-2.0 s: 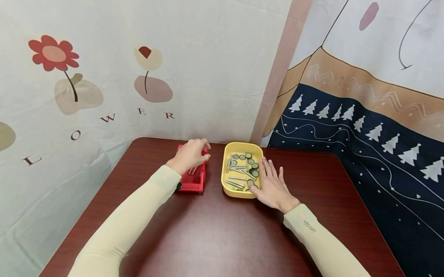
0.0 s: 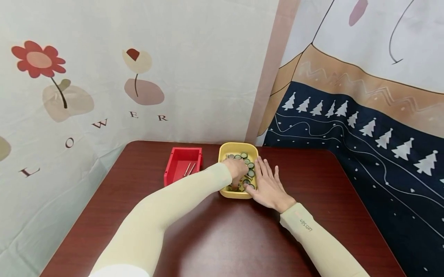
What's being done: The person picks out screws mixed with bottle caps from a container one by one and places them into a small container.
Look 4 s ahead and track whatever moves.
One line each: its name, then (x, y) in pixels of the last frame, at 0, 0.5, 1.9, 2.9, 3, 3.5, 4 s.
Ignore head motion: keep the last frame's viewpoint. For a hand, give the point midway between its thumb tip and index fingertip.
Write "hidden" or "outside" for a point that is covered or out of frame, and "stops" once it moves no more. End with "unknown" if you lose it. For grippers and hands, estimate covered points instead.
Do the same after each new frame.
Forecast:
left hand: (231, 182) (229, 176) (230, 166) (227, 161) (227, 161) (222, 163) (219, 163)

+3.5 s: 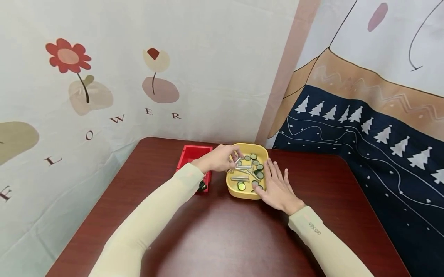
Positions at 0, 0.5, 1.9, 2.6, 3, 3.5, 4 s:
silver screw: (237, 162) (233, 162) (213, 159) (205, 158) (201, 160) (201, 163) (203, 165)
left hand: (233, 162) (229, 162) (211, 158) (203, 156) (199, 157) (198, 160) (200, 163)

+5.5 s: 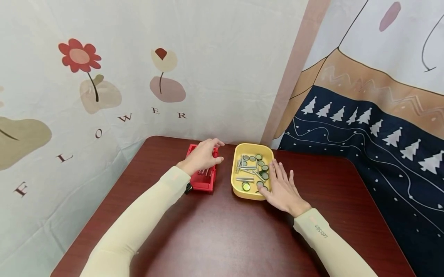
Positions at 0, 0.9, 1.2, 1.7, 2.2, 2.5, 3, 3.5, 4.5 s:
left hand: (217, 152) (238, 165) (245, 167) (250, 173) (247, 178) (249, 176) stops

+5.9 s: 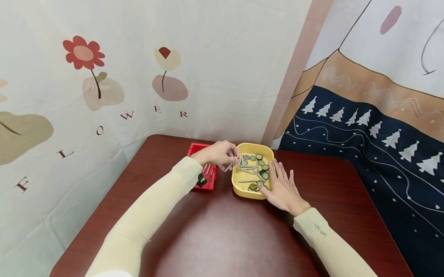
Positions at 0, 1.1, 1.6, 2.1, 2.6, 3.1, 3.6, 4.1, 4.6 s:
silver screw: (231, 164) (209, 159) (203, 159) (202, 162) (205, 167) stops
left hand: (232, 162) (208, 156) (201, 156) (201, 158) (199, 159) (204, 151) (215, 150) (234, 154) (249, 160)

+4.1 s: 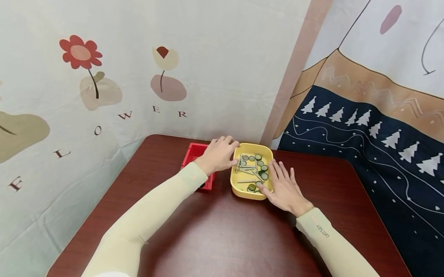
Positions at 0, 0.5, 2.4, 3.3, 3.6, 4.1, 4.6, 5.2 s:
silver screw: hidden hidden hidden hidden hidden (246, 162) (243, 160) (228, 156)
left hand: (233, 154) (248, 161) (249, 168) (244, 164) (245, 158) (245, 159) (244, 158) (229, 154)

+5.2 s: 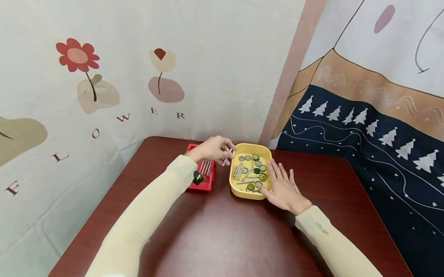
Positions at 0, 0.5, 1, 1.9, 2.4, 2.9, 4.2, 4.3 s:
silver screw: (227, 157) (215, 155) (206, 156) (203, 167) (203, 169) (203, 168) hidden hidden
left hand: (228, 154) (215, 151) (203, 154) (201, 162) (202, 161) (202, 155) (227, 152) (231, 154)

